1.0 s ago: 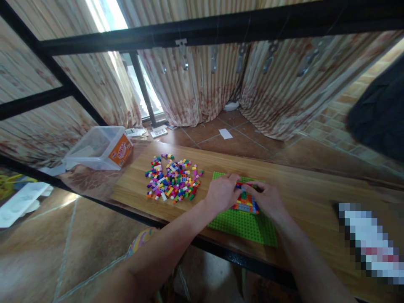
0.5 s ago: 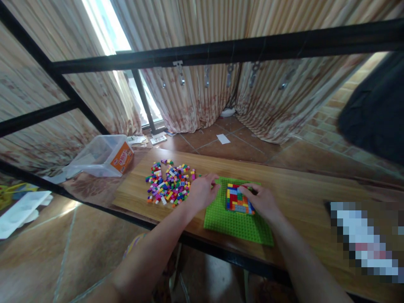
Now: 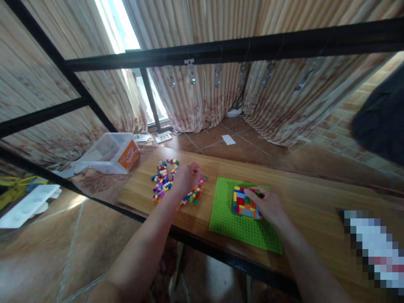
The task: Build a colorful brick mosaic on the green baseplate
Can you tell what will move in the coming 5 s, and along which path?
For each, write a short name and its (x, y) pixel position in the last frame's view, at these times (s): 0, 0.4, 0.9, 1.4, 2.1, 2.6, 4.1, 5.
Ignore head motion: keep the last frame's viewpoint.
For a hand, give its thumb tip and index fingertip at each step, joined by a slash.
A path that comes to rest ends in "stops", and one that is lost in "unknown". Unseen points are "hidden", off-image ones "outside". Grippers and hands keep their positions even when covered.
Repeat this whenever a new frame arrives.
left hand: (198, 171)/(200, 171) (184, 183)/(188, 181) (186, 183)/(189, 180) (190, 178)/(190, 181) (246, 193)/(243, 198) (240, 194)/(241, 201) (237, 196)/(243, 197) (228, 193)/(234, 193)
right hand: (244, 190)/(246, 192) (243, 189)/(243, 192) (249, 187)/(246, 192) (261, 184)/(256, 187) (242, 195)/(241, 191) (243, 193)/(240, 191) (243, 188)/(242, 187) (244, 188)/(245, 183)

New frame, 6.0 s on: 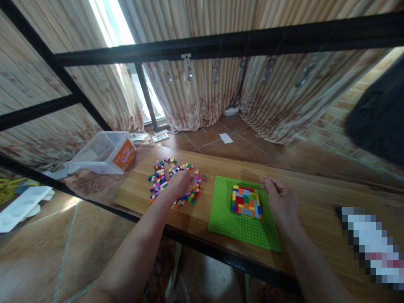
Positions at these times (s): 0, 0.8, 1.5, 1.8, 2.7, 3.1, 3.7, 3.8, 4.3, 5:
light blue brick: hidden (244, 192) (255, 195) (252, 193) stops
left hand: (192, 183)/(195, 186) (247, 193)/(243, 194) (234, 190)/(234, 186) (236, 193)/(237, 188) (235, 194)/(236, 190) (234, 193)/(237, 188) (228, 189)/(229, 184) (216, 182)/(219, 181) (198, 176)/(196, 175) (225, 183)/(227, 183)
right hand: (266, 180)/(262, 180) (245, 198)/(241, 191) (256, 196)/(254, 194) (253, 195)/(253, 192) (250, 194)/(251, 184) (252, 186)/(250, 184) (247, 189)/(245, 189) (248, 188)/(245, 189) (261, 183)/(258, 185) (261, 182)/(258, 182)

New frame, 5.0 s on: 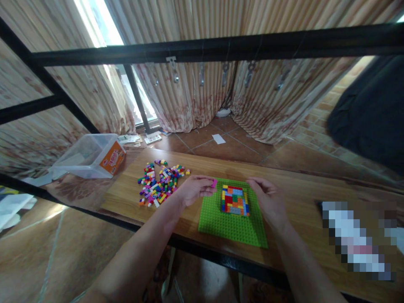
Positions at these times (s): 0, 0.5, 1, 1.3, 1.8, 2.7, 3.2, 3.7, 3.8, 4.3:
pink brick: (215, 183) (230, 191) (230, 191) (228, 192) (229, 191) stops
left hand: (214, 183)/(216, 183) (231, 191)/(229, 189) (220, 191)/(224, 191) (224, 194)/(230, 194) (223, 194)/(230, 195) (225, 190)/(228, 193) (225, 191)/(228, 194) (193, 179)/(198, 181) (184, 176)/(189, 175) (170, 194)/(178, 192)
right hand: (248, 181)/(246, 181) (228, 195)/(226, 188) (229, 194)/(226, 190) (228, 194)/(225, 188) (228, 193)/(227, 186) (229, 188)/(229, 187) (229, 189)/(229, 188) (240, 188)/(240, 187) stops

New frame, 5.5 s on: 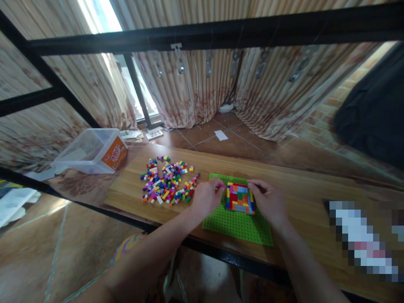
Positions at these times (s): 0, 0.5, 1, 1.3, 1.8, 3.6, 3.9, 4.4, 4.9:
left hand: (223, 187)/(223, 189) (228, 188)/(227, 189) (233, 194)/(228, 190) (230, 189)/(228, 189) (231, 185)/(228, 189) (159, 165)/(163, 159) (164, 164)/(172, 159) (169, 174)/(175, 173) (168, 172)/(173, 174)

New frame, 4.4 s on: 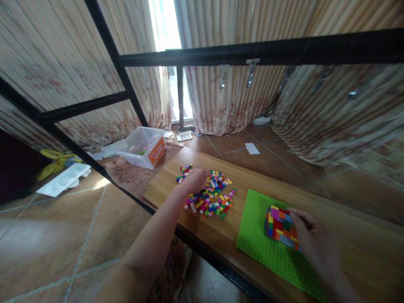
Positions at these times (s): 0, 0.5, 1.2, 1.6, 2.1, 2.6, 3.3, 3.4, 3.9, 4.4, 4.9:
magenta brick: hidden hidden (285, 210) (287, 216) (268, 209) (222, 181) hidden hidden hidden hidden hidden
lavender brick: hidden hidden hidden hidden hidden hidden hidden hidden (230, 190) (304, 211) (310, 222)
left hand: (204, 181)/(210, 181) (204, 179)/(209, 182) (277, 205)/(289, 198) (289, 219)/(291, 216) (264, 207)/(268, 208) (219, 184)/(225, 181) (213, 180)/(219, 182) (210, 179)/(215, 183) (230, 189)/(235, 191) (266, 206)/(270, 201) (262, 208)/(268, 206)
right hand: (292, 215)/(286, 212) (291, 213)/(283, 211) (289, 216)/(282, 211) (296, 218)/(287, 215) (269, 207)/(266, 205) (225, 190)/(220, 188) (222, 189)/(219, 188) (221, 192)/(218, 191) (228, 191)/(226, 184) (308, 217)/(305, 212) (315, 227)/(307, 222)

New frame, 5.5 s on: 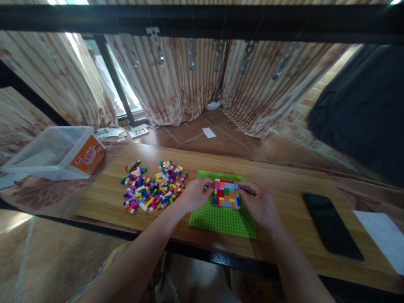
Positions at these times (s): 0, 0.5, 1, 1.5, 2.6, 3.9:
yellow-orange brick: hidden hidden hidden hidden (192, 173) (216, 189)
left hand: (211, 189)/(217, 187) (211, 189)/(216, 187) (212, 191)/(218, 189) (208, 188)/(213, 186) (193, 178)/(195, 177) (211, 181)/(212, 190)
right hand: (240, 189)/(236, 187) (244, 182)/(240, 182) (235, 182)/(232, 182) (235, 183)/(233, 184) (242, 180)/(238, 178) (218, 188)/(216, 184)

